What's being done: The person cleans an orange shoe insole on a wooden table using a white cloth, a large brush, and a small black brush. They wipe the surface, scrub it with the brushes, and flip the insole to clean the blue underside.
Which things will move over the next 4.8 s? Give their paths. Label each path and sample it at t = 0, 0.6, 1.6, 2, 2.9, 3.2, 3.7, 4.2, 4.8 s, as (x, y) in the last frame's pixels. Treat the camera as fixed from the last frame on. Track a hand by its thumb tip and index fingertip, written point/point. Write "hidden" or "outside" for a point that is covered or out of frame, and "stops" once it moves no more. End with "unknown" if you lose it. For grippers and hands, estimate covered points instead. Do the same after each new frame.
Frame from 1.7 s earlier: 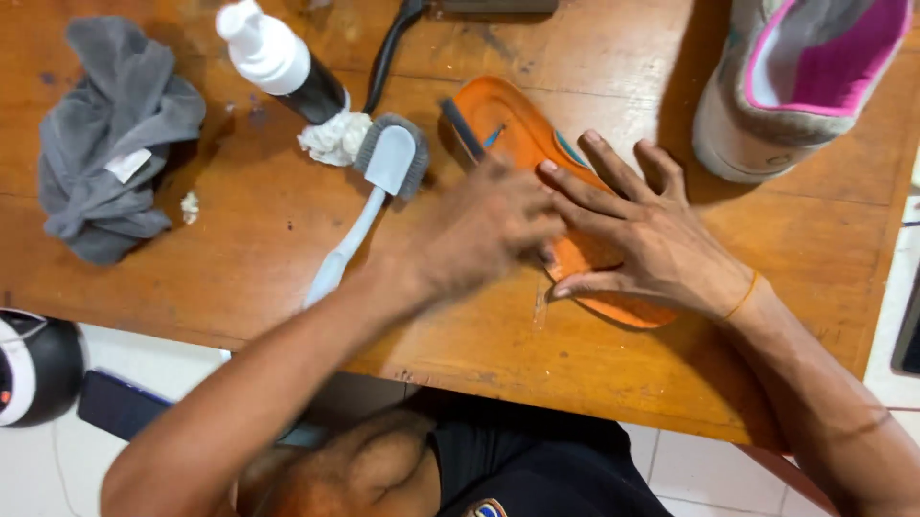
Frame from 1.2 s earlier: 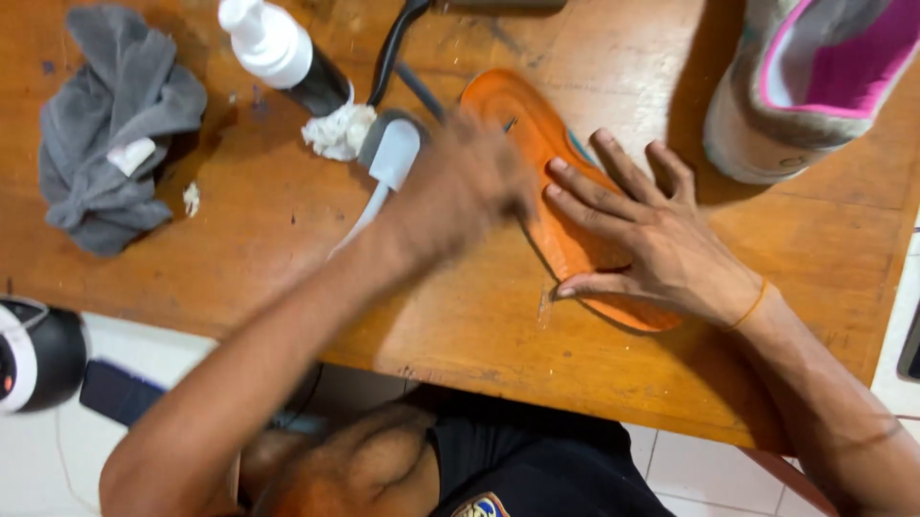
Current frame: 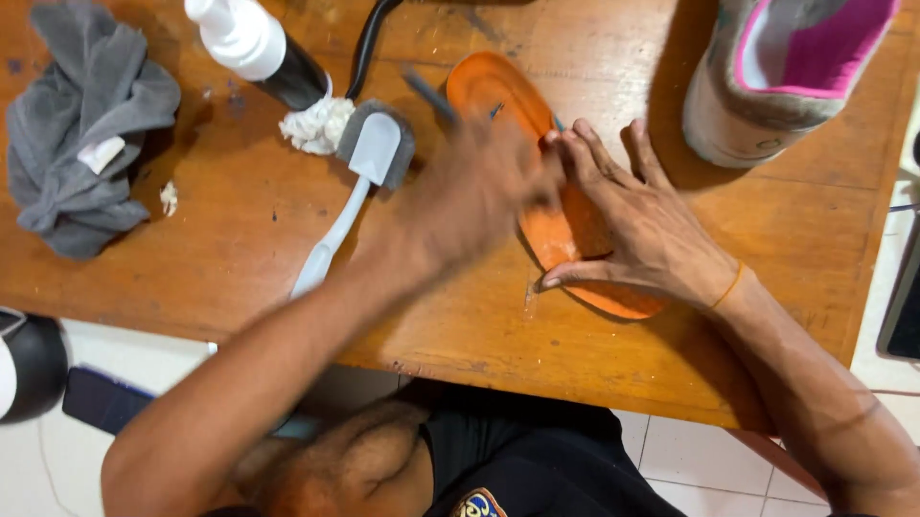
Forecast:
orange shoe insole: (553, 198) (550, 193) (549, 194) (546, 175) (554, 164) (551, 161) (546, 174) stops
small black brush: (482, 136) (489, 170) (504, 216) (452, 120) (516, 100) (485, 46) (492, 43) (458, 52) (462, 24)
left hand: (543, 179)/(545, 179) (568, 201)/(552, 217) (562, 274)/(551, 267) (539, 159)/(508, 153) (569, 138)/(588, 140) (569, 79)/(551, 75) (596, 72)/(562, 75) (530, 103)/(521, 101) (527, 70)/(542, 77)
right hand: (545, 295)/(563, 131) (554, 308)/(562, 134) (559, 330)/(568, 140) (562, 286)/(590, 125) (577, 258)/(601, 114) (574, 260)/(606, 111) (577, 262)/(613, 106) (553, 237)/(566, 163) (559, 248)/(566, 163)

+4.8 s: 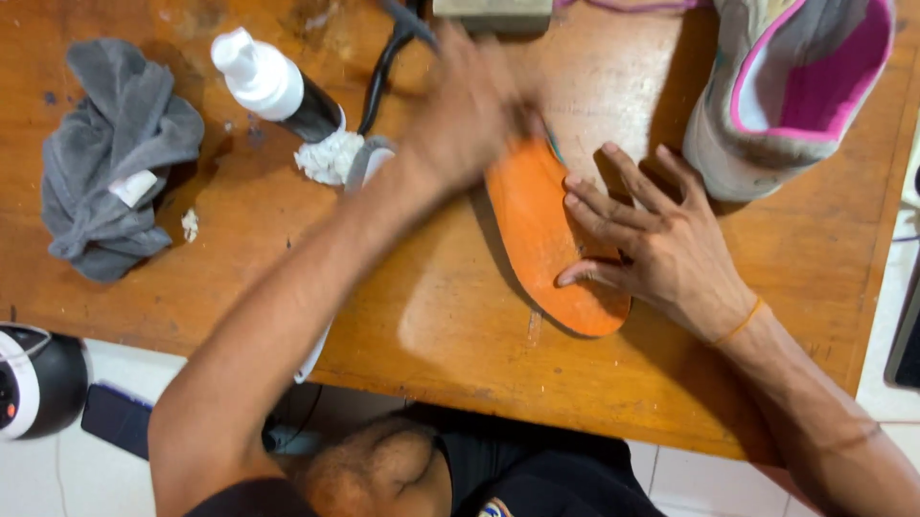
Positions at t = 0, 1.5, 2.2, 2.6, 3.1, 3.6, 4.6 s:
orange shoe insole: (543, 204) (569, 275) (576, 275) stops
small black brush: (467, 69) (485, 181) (482, 166) (511, 211) (493, 201) (486, 197) (489, 108)
left hand: (528, 110)/(543, 117) (546, 212)/(528, 218) (546, 240)/(525, 240) (547, 307)/(518, 292) (531, 301)/(493, 290) (527, 265)/(491, 281) (564, 169)/(540, 164)
right hand: (560, 278)/(567, 198) (541, 284)/(570, 200) (548, 305)/(568, 200) (550, 312)/(568, 202) (545, 313)/(564, 202) (549, 314)/(566, 201) (551, 314)/(596, 178)

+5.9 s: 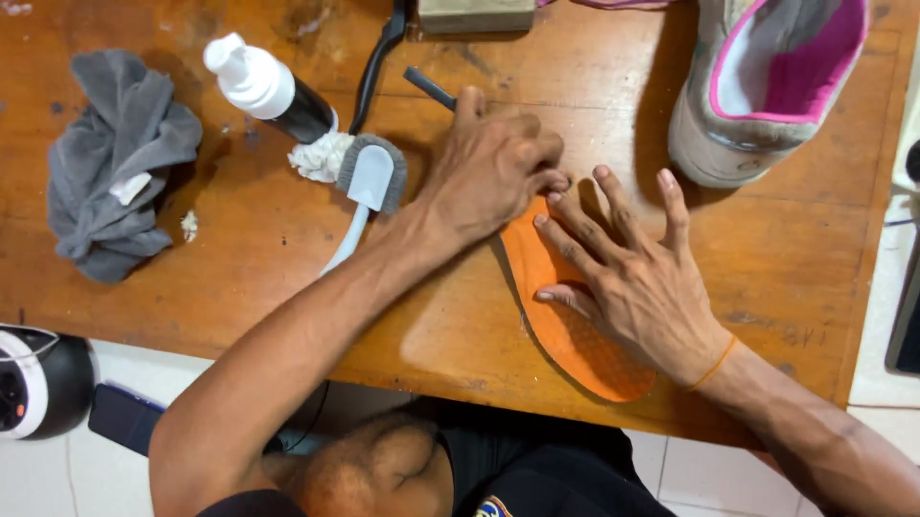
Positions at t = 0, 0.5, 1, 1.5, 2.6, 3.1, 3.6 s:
small black brush: (489, 126) (475, 111) (459, 90) (465, 96) (458, 96) (442, 95) (408, 138)
left hand: (567, 175)/(542, 174) (530, 138)/(535, 153) (555, 148)/(519, 125) (547, 167)/(515, 149) (548, 131)/(516, 134) (538, 129)/(507, 126) (430, 137)/(463, 86)

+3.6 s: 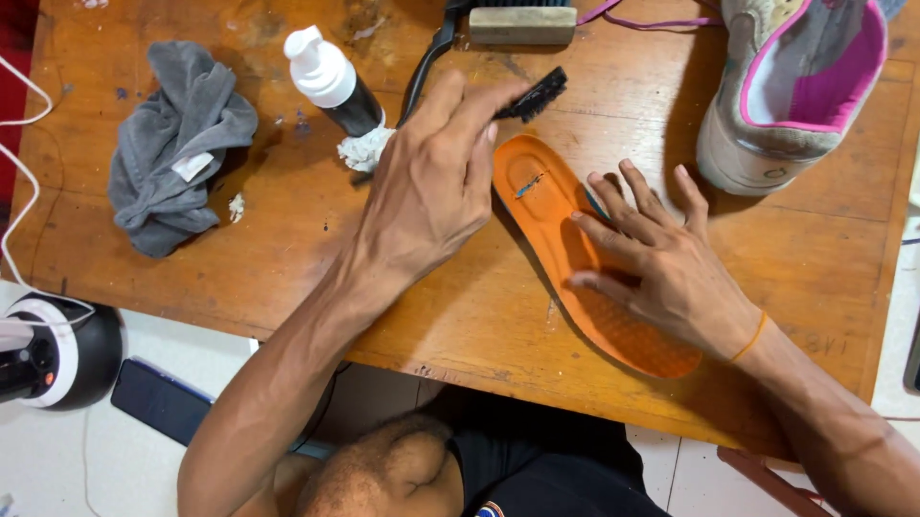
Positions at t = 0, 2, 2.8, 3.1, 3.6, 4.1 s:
orange shoe insole: (589, 258) (559, 176) (587, 143) (583, 151) (579, 149) (587, 146)
small black brush: (463, 126) hidden (448, 216) (429, 277) (454, 229) (433, 271)
left hand: (483, 126)/(517, 81) outside (459, 239)/(487, 168) (428, 305)/(459, 246) (449, 259)/(475, 203) (422, 308)/(462, 240)
right hand: (573, 285)/(571, 215) (521, 291)/(515, 261) (531, 261)/(519, 230) (494, 256)/(520, 193) (495, 259)/(506, 176) (492, 256)/(510, 170)

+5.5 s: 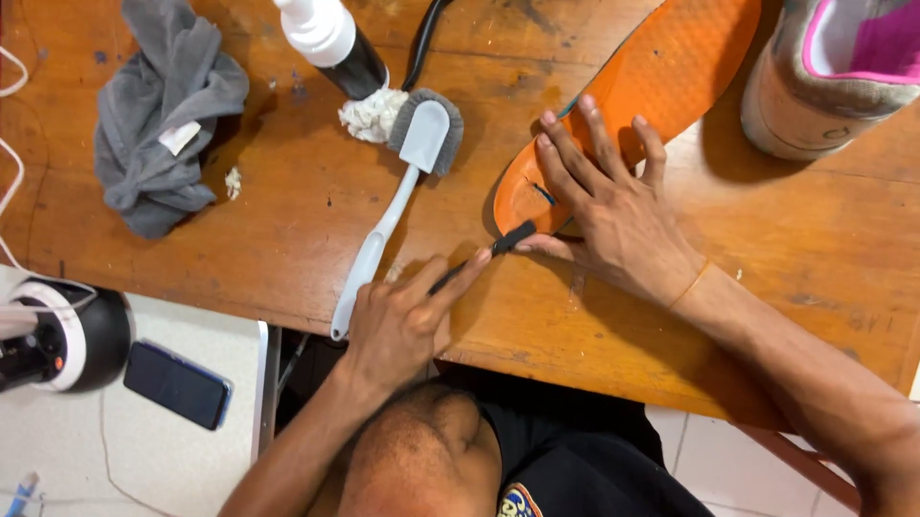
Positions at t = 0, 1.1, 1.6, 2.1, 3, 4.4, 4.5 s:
orange shoe insole: (625, 103) (621, 103) (627, 107) (626, 104) (627, 104) (571, 162) (570, 164)
small black brush: (451, 276) (497, 251) (470, 265) (488, 240) (437, 237) (460, 291) (450, 294)
left hand: (426, 301)/(488, 250) (476, 273)/(535, 231) (440, 292)/(507, 241) (460, 258)/(524, 224) (445, 250)/(447, 216) (469, 297)/(478, 280) (469, 303)/(469, 278)
right hand: (514, 245)/(536, 133) (545, 313)/(536, 137) (551, 314)/(537, 141) (549, 307)/(537, 139) (538, 234)/(524, 174) (517, 260)/(612, 103) (530, 269)/(608, 102)

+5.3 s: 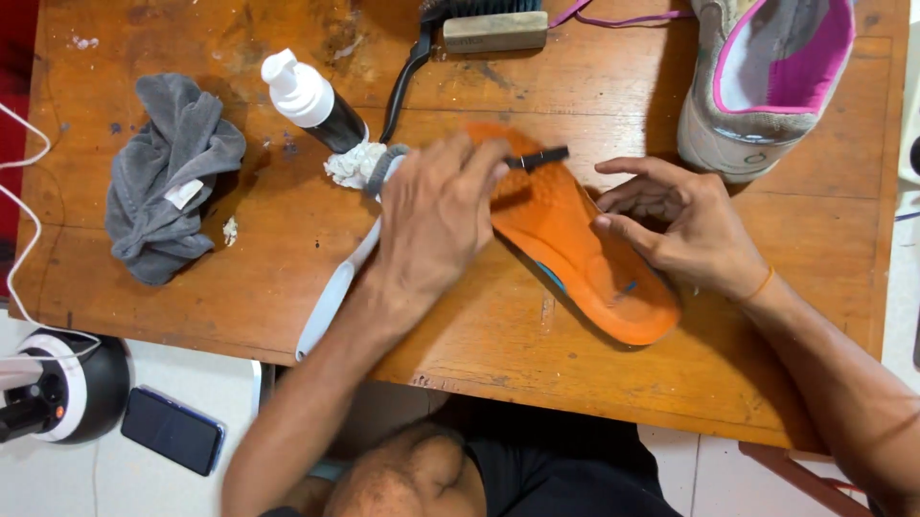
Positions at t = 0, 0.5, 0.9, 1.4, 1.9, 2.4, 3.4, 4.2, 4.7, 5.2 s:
orange shoe insole: (568, 237) (576, 241) (565, 253) (561, 255) stops
small black brush: (474, 172) (457, 185) (450, 210) (450, 209) (448, 215) (446, 217) (508, 232) (514, 215) (513, 218) (450, 186)
left hand: (504, 161)/(500, 158) (483, 187)/(478, 179) (478, 198)/(476, 200) (480, 199)/(486, 200) (488, 203)/(483, 207) (494, 213)/(491, 206) (570, 242)/(553, 244) (576, 221)/(557, 226) (573, 228)/(559, 227) (515, 177)/(494, 186)
right hand: (599, 223)/(595, 172) (609, 198)/(595, 176) (606, 211)/(590, 209) (594, 267)/(623, 261) (608, 245)/(611, 252) (580, 286)/(642, 265) (597, 282)/(625, 256) (597, 278)/(628, 262) (596, 281)/(629, 267) (600, 285)/(630, 256)

